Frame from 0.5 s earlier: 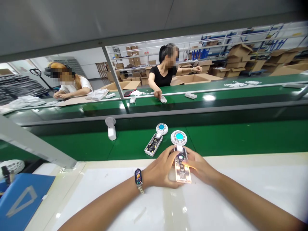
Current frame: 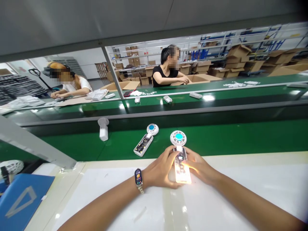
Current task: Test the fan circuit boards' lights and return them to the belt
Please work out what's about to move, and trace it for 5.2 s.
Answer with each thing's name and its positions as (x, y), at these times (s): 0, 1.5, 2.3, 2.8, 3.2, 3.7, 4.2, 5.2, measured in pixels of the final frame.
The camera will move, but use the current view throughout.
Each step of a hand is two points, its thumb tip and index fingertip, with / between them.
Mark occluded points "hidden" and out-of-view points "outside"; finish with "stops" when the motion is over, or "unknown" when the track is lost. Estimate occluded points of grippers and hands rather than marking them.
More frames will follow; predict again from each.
white handheld fan with exposed circuit board: (180, 158) (180, 161) (166, 138) (154, 138) stops
left hand: (183, 189)/(182, 152) (179, 167)/(174, 141) (170, 154)/(173, 146) (176, 169)/(189, 162) (176, 169)/(189, 165) (175, 169)/(189, 164) (177, 171)/(190, 166) (175, 170)/(188, 164)
right hand: (183, 161)/(176, 149) (183, 171)/(173, 148) (183, 165)/(174, 150) (187, 148)/(181, 159) (183, 154)/(175, 160) stops

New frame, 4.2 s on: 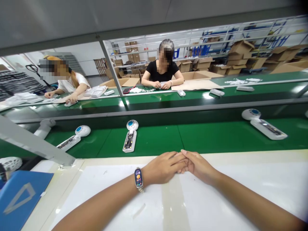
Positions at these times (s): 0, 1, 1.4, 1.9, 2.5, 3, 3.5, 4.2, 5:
left hand: (176, 169)/(190, 163) (174, 168)/(187, 162) (174, 167)/(187, 162) (174, 167)/(187, 162) (174, 168)/(185, 164) (173, 169)/(187, 163) (176, 168)/(185, 164) (179, 170)/(188, 165) (177, 169)/(185, 170)
right hand: (181, 151)/(174, 158) (182, 151)/(175, 158) (183, 149)/(179, 161) (183, 151)/(178, 164) (181, 155)/(178, 163) (181, 155)/(179, 164) (181, 156)/(180, 175) (183, 156)/(182, 178) (181, 156)/(184, 178)

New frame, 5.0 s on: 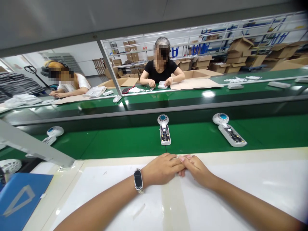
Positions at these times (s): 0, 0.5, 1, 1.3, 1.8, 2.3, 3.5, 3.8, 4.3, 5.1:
white handheld fan with exposed circuit board: (165, 130) (165, 130) (165, 130) (165, 130) (142, 131) (159, 146) (166, 150) stops
white handheld fan with exposed circuit board: (229, 130) (229, 130) (229, 130) (229, 130) (192, 134) (186, 147) (185, 149) stops
left hand: (176, 169)/(185, 169) (177, 169)/(184, 170) (177, 170)/(189, 168) (138, 129)/(132, 123) (144, 133)/(136, 128) (166, 145)/(162, 141) (170, 155)/(167, 144) (171, 157)/(169, 145) (171, 158)/(168, 145) (172, 160)/(168, 145)
right hand: (180, 156)/(184, 178) (180, 156)/(183, 177) (179, 159)/(182, 179) (215, 129)/(212, 126) (192, 136)/(191, 137) (184, 147)/(181, 140) (184, 152)/(178, 142) (183, 152)/(177, 143) (184, 152)/(178, 143) (185, 156)/(179, 143)

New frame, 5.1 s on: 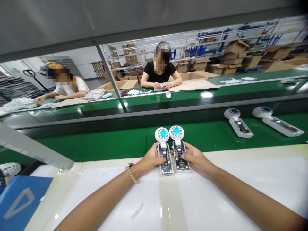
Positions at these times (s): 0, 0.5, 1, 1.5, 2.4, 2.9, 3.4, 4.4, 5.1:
white handheld fan with exposed circuit board: (164, 152) (164, 152) (163, 153) (162, 152) (140, 139) (92, 142) stops
white handheld fan with exposed circuit board: (180, 150) (179, 150) (178, 151) (178, 150) (215, 131) (189, 133) stops
white handheld fan with exposed circuit board: (238, 123) (238, 123) (238, 123) (238, 123) (238, 123) (238, 123) (238, 123) (171, 147) (166, 148)
white handheld fan with exposed circuit board: (278, 122) (278, 122) (278, 122) (278, 122) (278, 122) (278, 122) (204, 129) (203, 147) (182, 146)
left hand: (169, 161)/(165, 146) (168, 161)/(165, 146) (168, 161)/(165, 147) (168, 161)/(167, 146) (146, 136)/(140, 129) (152, 145)/(159, 142) (155, 145)/(158, 139) (170, 147)/(166, 140) (170, 156)/(168, 143)
right hand: (181, 156)/(177, 143) (181, 156)/(176, 143) (182, 157)/(176, 144) (184, 156)/(178, 144) (214, 126)/(219, 126) (212, 130)/(210, 124) (207, 132)/(212, 130) (184, 145)/(182, 136) (182, 152)/(180, 139)

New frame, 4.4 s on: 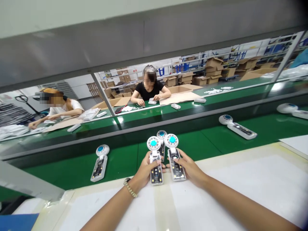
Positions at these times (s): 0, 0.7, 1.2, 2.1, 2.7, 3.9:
white handheld fan with exposed circuit board: (175, 158) (166, 159) (168, 160) (170, 161) (171, 161) (173, 161)
left hand: (162, 160)/(158, 154) (163, 170)/(161, 156) stops
right hand: (174, 157)/(173, 148) (173, 164)/(172, 151) (174, 163)/(171, 151) (173, 164)/(172, 150) (174, 167)/(172, 151) (175, 166)/(171, 150)

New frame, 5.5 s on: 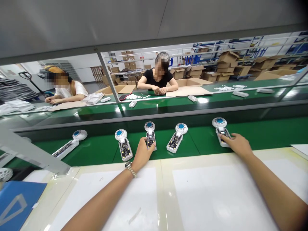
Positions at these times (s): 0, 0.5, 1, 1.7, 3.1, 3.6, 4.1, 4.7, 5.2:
white handheld fan with exposed circuit board: (151, 136) (146, 131) (161, 147) (163, 153) stops
white handheld fan with exposed circuit board: (222, 132) (191, 135) (182, 151) stops
left hand: (155, 143)/(150, 140) (147, 135)/(146, 135) (168, 151)/(161, 140) (166, 157)/(164, 146) (170, 157)/(166, 147) (169, 157)/(166, 146) (169, 158)/(166, 146) (170, 161)/(166, 147) (169, 161)/(166, 146)
right hand: (219, 135)/(228, 135) (193, 139)/(190, 138) (179, 154)/(175, 147) (182, 156)/(178, 145) (183, 155)/(177, 144) (183, 155)/(178, 144) (182, 156)/(178, 144) (182, 159)/(178, 143) (182, 159)/(178, 143)

